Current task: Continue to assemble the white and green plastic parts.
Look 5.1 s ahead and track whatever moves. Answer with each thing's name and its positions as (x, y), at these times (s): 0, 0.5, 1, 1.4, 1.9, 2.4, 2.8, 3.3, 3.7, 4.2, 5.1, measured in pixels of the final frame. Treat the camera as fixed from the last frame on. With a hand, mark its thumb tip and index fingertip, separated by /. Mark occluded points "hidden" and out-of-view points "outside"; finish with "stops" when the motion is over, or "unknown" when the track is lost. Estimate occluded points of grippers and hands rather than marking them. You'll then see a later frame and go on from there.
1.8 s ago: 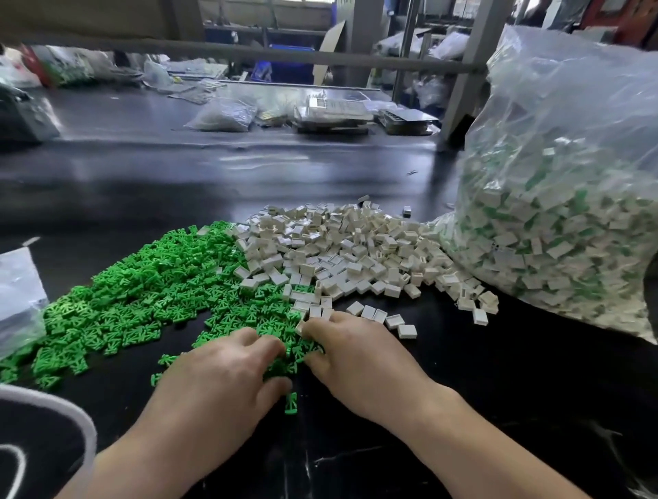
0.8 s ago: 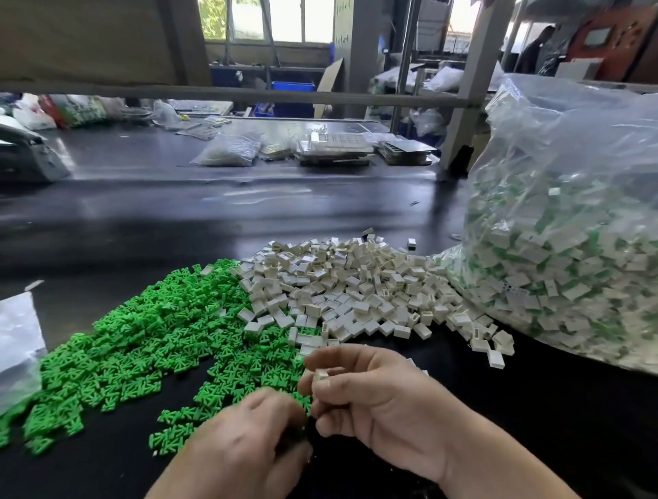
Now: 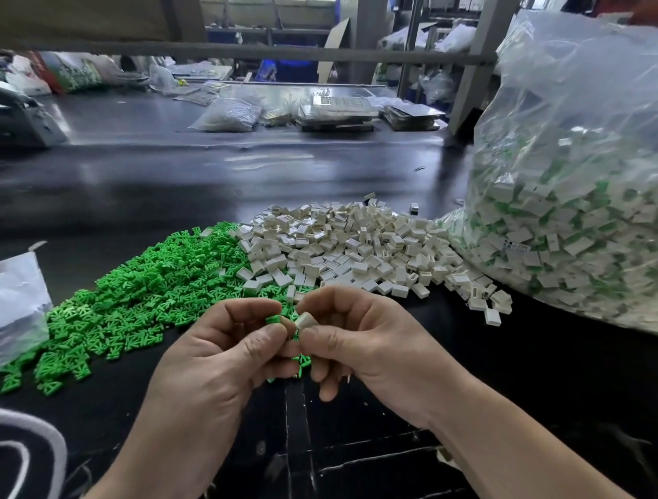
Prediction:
white plastic housing: (305, 322) (313, 314) (303, 320) (304, 328) (302, 328) (297, 332) (296, 339) (289, 336) (292, 331) (295, 325) hidden
green plastic clip: (273, 320) (298, 324) (293, 325) (290, 327) (288, 322) (284, 326) (292, 339) hidden hidden hidden hidden
left hand: (296, 340)/(282, 311) (302, 340)/(294, 322) (286, 340)/(293, 325) (282, 341)/(292, 326) (285, 339)/(288, 317) (302, 345)/(299, 316) (294, 349)/(310, 326) (281, 335)/(305, 322) (296, 351)/(300, 333) (293, 328)/(310, 310) (287, 375)/(273, 370)
right hand: (296, 337)/(291, 317) (309, 323)/(311, 324) (298, 329)/(292, 340) (296, 330)/(292, 345) (302, 322)/(295, 345) (297, 329)/(285, 349) (298, 341)/(282, 355) (292, 337)/(280, 355) (293, 337)/(272, 349) (293, 319)/(290, 353) (308, 341)/(327, 324)

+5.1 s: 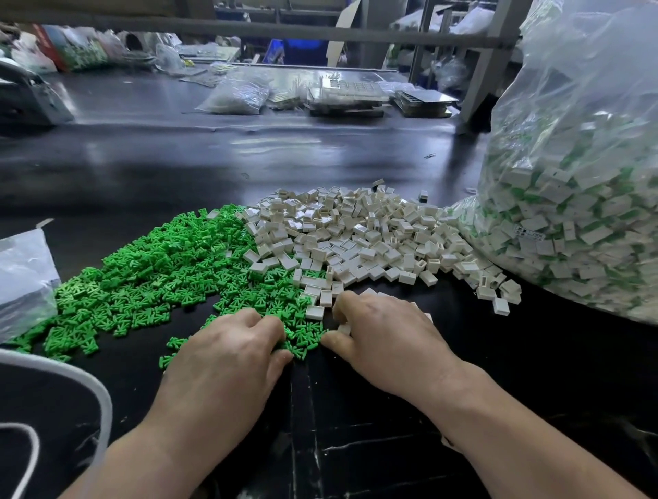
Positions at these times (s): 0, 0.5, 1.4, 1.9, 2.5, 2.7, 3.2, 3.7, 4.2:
white plastic housing: (344, 329) (342, 315) (305, 315) (302, 307) (298, 320) (302, 310) (302, 316) hidden hidden
green plastic clip: hidden hidden hidden (292, 304) (284, 316) (289, 310) (292, 318) hidden hidden
left hand: (292, 357)/(279, 352) (279, 322)/(281, 322) (271, 303)/(278, 302) (291, 319)/(289, 305) (282, 308)/(307, 301) (285, 300)/(312, 289) (297, 321)/(318, 309) (300, 348)/(308, 317) (309, 305)/(319, 304)
right hand: (315, 324)/(333, 309) (351, 307)/(331, 311) (300, 324)/(290, 314) (302, 309)/(306, 329) (300, 315)/(299, 337) (304, 305)/(301, 332) (303, 316)/(297, 339) (297, 318)/(303, 341) (301, 304)/(292, 337)

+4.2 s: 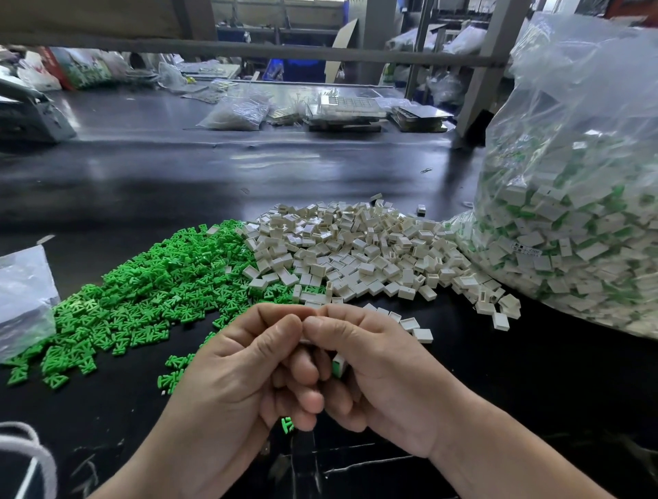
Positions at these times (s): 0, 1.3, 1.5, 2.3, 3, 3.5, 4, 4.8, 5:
white plastic housing: (339, 364) hidden hidden (343, 359) (353, 349) hidden hidden hidden hidden
white plastic housing: hidden (321, 340) (319, 339) (308, 331) (318, 322) (307, 334) (304, 334) (302, 344) (315, 335)
green plastic clip: hidden hidden hidden (293, 328) (292, 324) (296, 333) (294, 335) (298, 344) (310, 335)
left hand: (308, 326)/(319, 324) (300, 379)/(290, 374) (290, 364)/(301, 345) (296, 339)/(296, 330) (287, 337)/(300, 314) (292, 349)/(300, 332) (296, 354)/(302, 337) (301, 354)/(316, 330) (301, 345)/(314, 323)
right hand: (301, 324)/(292, 356) (317, 337)/(327, 340) (328, 336)/(313, 326) (308, 337)/(290, 319) (318, 321)/(314, 321) (303, 333)/(299, 336) (303, 330)/(298, 343) (305, 339)/(290, 356) (298, 331)/(275, 338)

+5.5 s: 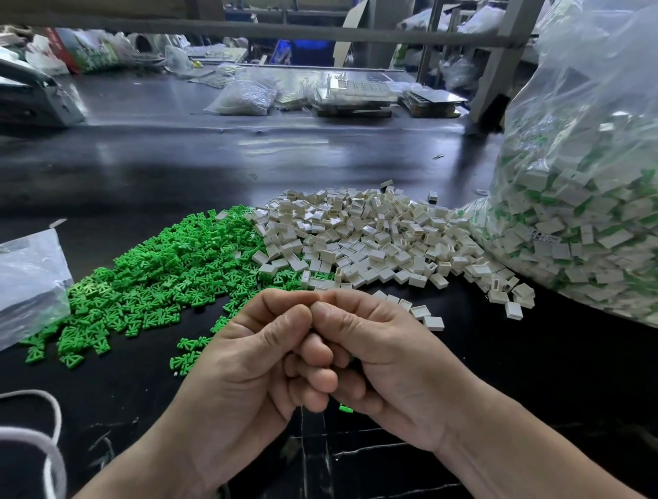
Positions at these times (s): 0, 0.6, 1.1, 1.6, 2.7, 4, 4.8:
white plastic housing: hidden (394, 306) hidden hidden (370, 332) hidden hidden
green plastic clip: (345, 408) (345, 408) (341, 385) (338, 367) (316, 314) (308, 309) (312, 332)
white plastic housing: (358, 298) (392, 273) hidden hidden hidden hidden hidden
green plastic clip: (352, 297) (385, 273) hidden hidden hidden hidden hidden
white plastic housing: hidden hidden hidden (381, 309) (333, 311) (321, 310) (318, 329)
left hand: (316, 334)/(320, 305) (310, 316)/(317, 313) (360, 430)/(355, 403) (353, 388)/(357, 360) (313, 330)/(321, 309) (301, 319)/(310, 307) (316, 335)/(342, 310)
right hand: (311, 309)/(284, 318) (385, 275)/(389, 280) (347, 306)/(347, 274) (374, 300)/(379, 291) (333, 319)/(316, 301) (321, 308)/(331, 328) (322, 324)/(298, 329)

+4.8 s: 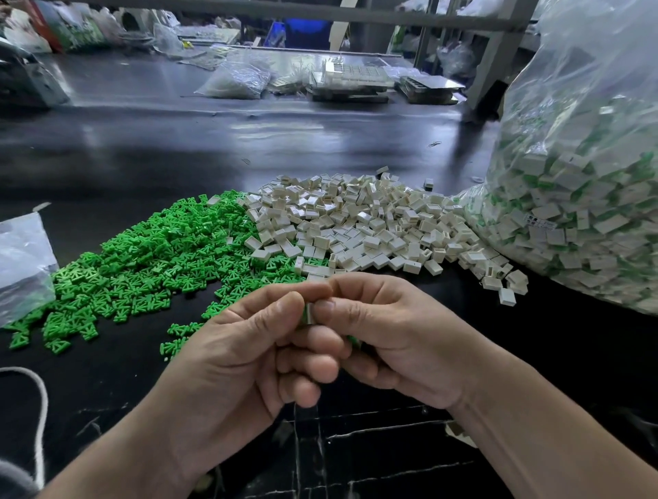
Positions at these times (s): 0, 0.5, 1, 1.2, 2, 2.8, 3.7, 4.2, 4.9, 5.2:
green plastic clip: (304, 314) hidden hidden hidden (312, 302) hidden hidden hidden hidden hidden
white plastic housing: (311, 313) hidden hidden hidden (324, 303) hidden (364, 310) (352, 322) (347, 329) (351, 331)
white plastic housing: hidden hidden hidden hidden hidden (389, 324) (336, 291) (322, 290) (312, 298) (315, 300)
green plastic clip: hidden hidden hidden hidden hidden (299, 346) (291, 293) (301, 291) (303, 296) (307, 299)
left hand: (308, 317)/(336, 294) (305, 311)/(327, 286) (310, 313)/(319, 290) (308, 286)/(331, 277) (325, 320)/(320, 296) (322, 354)/(302, 335) (276, 295)/(295, 283) (285, 297)/(298, 282) (291, 302)/(302, 292) (315, 309)/(307, 296)
right hand: (315, 308)/(291, 314) (307, 302)/(285, 313) (303, 302)/(278, 311) (311, 293)/(290, 318) (319, 301)/(326, 315) (388, 313)/(393, 315) (339, 296)/(324, 294) (320, 295)/(315, 298) (315, 296)/(310, 305) (314, 294)/(313, 307)

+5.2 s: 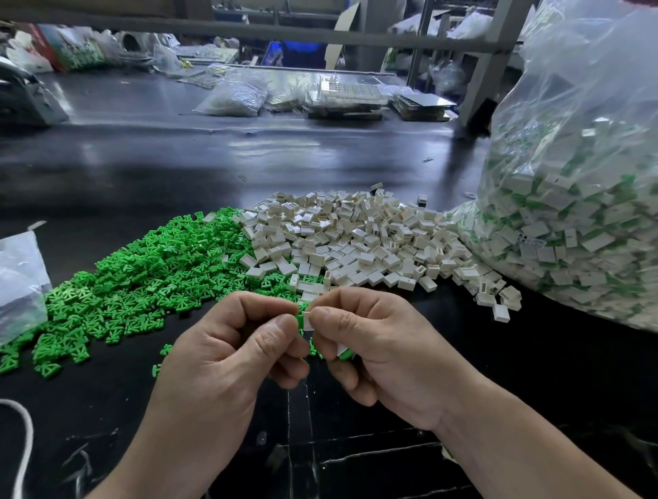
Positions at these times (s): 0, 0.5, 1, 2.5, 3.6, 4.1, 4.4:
white plastic housing: hidden hidden hidden (405, 319) hidden (367, 350) (358, 359)
white plastic housing: (344, 352) (345, 356) (349, 365) hidden hidden hidden hidden
white plastic housing: (308, 321) (308, 326) (304, 327) (397, 285) (381, 325) (356, 333) (351, 346)
green plastic clip: (300, 321) (297, 325) (296, 328) (389, 285) hidden hidden hidden
white plastic housing: hidden hidden hidden hidden (352, 297) (329, 318) (313, 321)
green plastic clip: hidden hidden hidden (312, 349) hidden (296, 322) (300, 322)
left hand: (308, 332)/(301, 318) (300, 329)/(309, 312) (298, 350)/(324, 315) (280, 310)/(284, 306) (304, 376)/(305, 367) (287, 327)/(296, 312) (289, 329)/(300, 312)
right hand: (308, 315)/(307, 328) (305, 319)/(311, 341) (304, 319)/(289, 333) (384, 274)/(376, 282) (344, 314)/(343, 291) (319, 310)/(326, 314) (312, 326)/(303, 314)

